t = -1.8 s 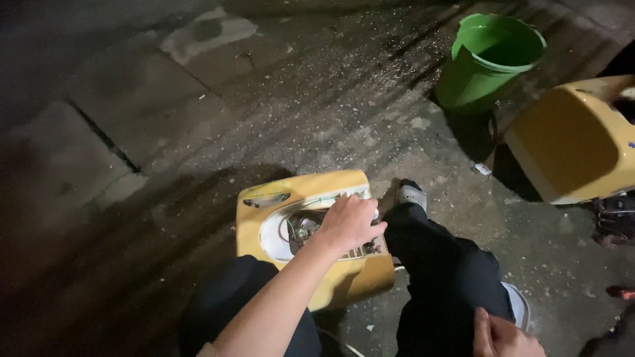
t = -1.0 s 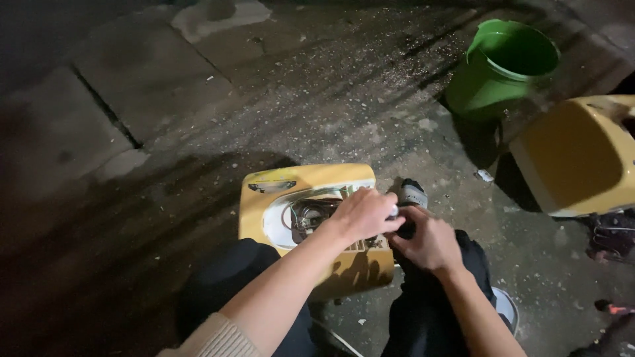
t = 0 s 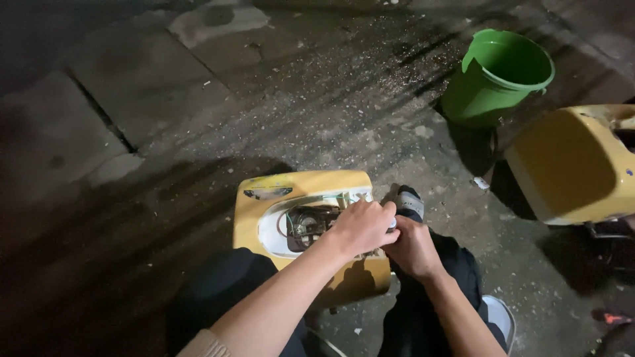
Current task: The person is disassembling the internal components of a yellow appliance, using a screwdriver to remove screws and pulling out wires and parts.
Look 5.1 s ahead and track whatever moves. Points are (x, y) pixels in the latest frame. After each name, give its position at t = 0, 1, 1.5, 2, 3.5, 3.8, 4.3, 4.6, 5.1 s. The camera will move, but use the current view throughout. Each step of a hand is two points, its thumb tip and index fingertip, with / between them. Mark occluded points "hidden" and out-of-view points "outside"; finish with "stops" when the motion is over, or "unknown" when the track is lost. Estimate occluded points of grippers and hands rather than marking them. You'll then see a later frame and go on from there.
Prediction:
dark-handled screwdriver with silver cap: (391, 224) (390, 219) (390, 221) (389, 219) (396, 211) (397, 213) (401, 216) (402, 215) (396, 217)
left hand: (394, 226)/(380, 220) (394, 224)/(379, 215) (393, 226)/(379, 217) (391, 223)/(376, 220) (400, 222)/(394, 198) (399, 221)/(395, 200) (402, 224)/(403, 205) (402, 226)/(401, 203) (400, 228)/(397, 201)
right hand: (381, 242)/(386, 238) (380, 245)/(385, 237) (380, 241)/(383, 234) (379, 242)/(384, 233) (375, 231)/(390, 209) (373, 234)/(387, 208) (376, 237)/(389, 210) (378, 237)/(391, 193) (377, 243)/(396, 191)

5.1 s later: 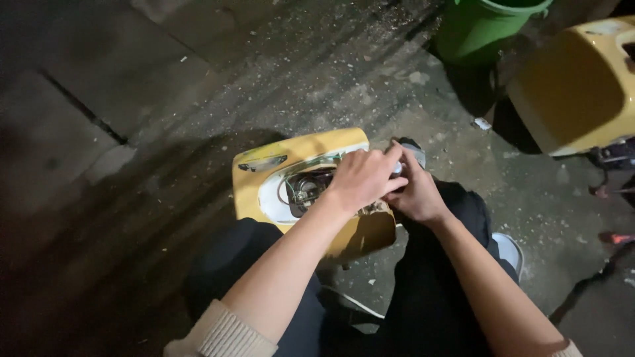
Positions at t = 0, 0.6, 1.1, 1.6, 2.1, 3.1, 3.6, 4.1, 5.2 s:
dark-handled screwdriver with silver cap: (396, 170) (401, 171) (400, 173) (399, 170) (400, 169) (398, 168) (399, 171) (405, 158) (389, 158)
left hand: (400, 180)/(395, 153) (402, 184)/(398, 155) (396, 179)/(404, 151) (398, 181)/(401, 153) (395, 178)/(402, 151) (394, 170)/(401, 148) (394, 172)/(402, 150) (395, 176)/(402, 143) (396, 170)/(384, 152)
right hand: (379, 199)/(393, 143) (380, 197)/(393, 138) (384, 194)/(395, 137) (380, 195)/(393, 137) (382, 194)/(392, 137) (384, 191)/(396, 139) (382, 193)/(398, 136) (388, 191)/(378, 157) (371, 205)/(376, 204)

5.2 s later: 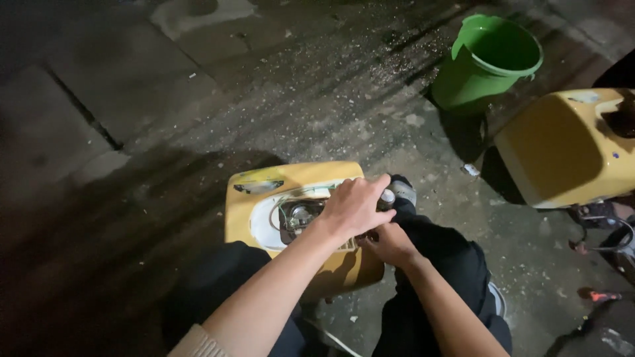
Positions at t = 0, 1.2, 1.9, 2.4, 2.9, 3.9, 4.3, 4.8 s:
dark-handled screwdriver with silver cap: (386, 199) (301, 175) (306, 184) (309, 190) (304, 195) (286, 185) (278, 181) (279, 183)
small dark fastener: (371, 236) (471, 253) hidden hidden hidden hidden hidden hidden
left hand: (392, 211)/(382, 193) (314, 190)/(294, 165) unknown
right hand: (363, 242)/(368, 241) (485, 261)/(469, 260) outside outside (446, 334)/(446, 356) (327, 236)/(324, 233) (330, 238)/(330, 238) (322, 239)/(318, 236)

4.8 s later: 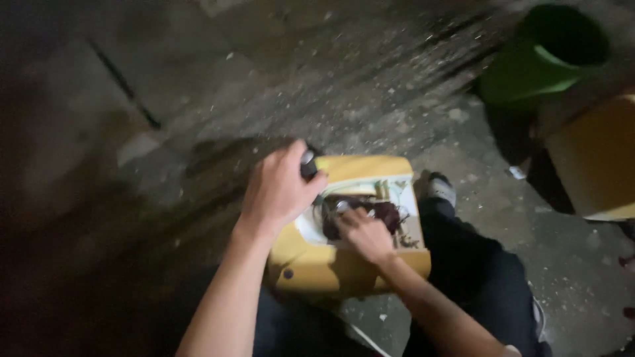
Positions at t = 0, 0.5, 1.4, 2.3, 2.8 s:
dark-handled screwdriver with silver cap: (309, 166) (294, 173) (299, 173) (301, 176) (302, 182)
left hand: (327, 172)/(304, 166) (311, 179)/(291, 179) (316, 180)/(295, 176) (313, 185)/(298, 176) (315, 187)/(298, 176)
right hand: (347, 226)/(343, 223) (343, 228)/(342, 228) (344, 230)/(344, 233) (369, 223)/(359, 211) (380, 231)/(375, 196)

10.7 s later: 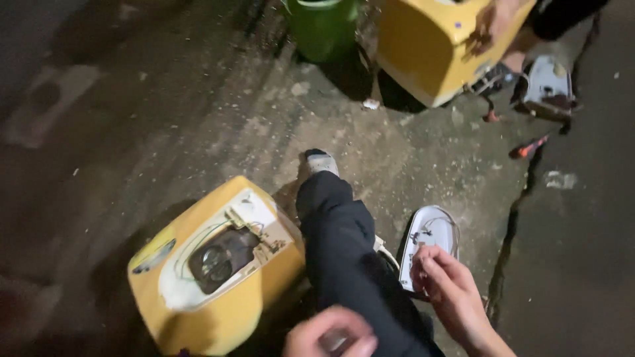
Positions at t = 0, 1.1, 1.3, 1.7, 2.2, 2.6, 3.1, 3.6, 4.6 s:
dark-handled screwdriver with silver cap: (335, 343) outside outside outside outside (170, 348) (148, 319) (152, 314) (188, 296)
metal heating element plate with wires: (216, 262) (216, 262) (216, 262) (212, 252) (217, 251) (200, 267) (170, 280) (163, 280) (191, 263)
left hand: (374, 339)/(372, 331) outside/(248, 356) outside/(216, 348) (198, 354)/(212, 349) (202, 343)/(212, 338) (153, 315)/(159, 311) (150, 303)/(150, 304) (156, 297)/(151, 298) (172, 271)/(180, 271)
right hand: (426, 260)/(416, 261) outside (212, 308)/(211, 308) (206, 264)/(211, 262) (206, 263)/(209, 260) (180, 261)/(183, 264) (159, 274)/(150, 274) (158, 277)/(152, 277) (182, 271)/(177, 271)

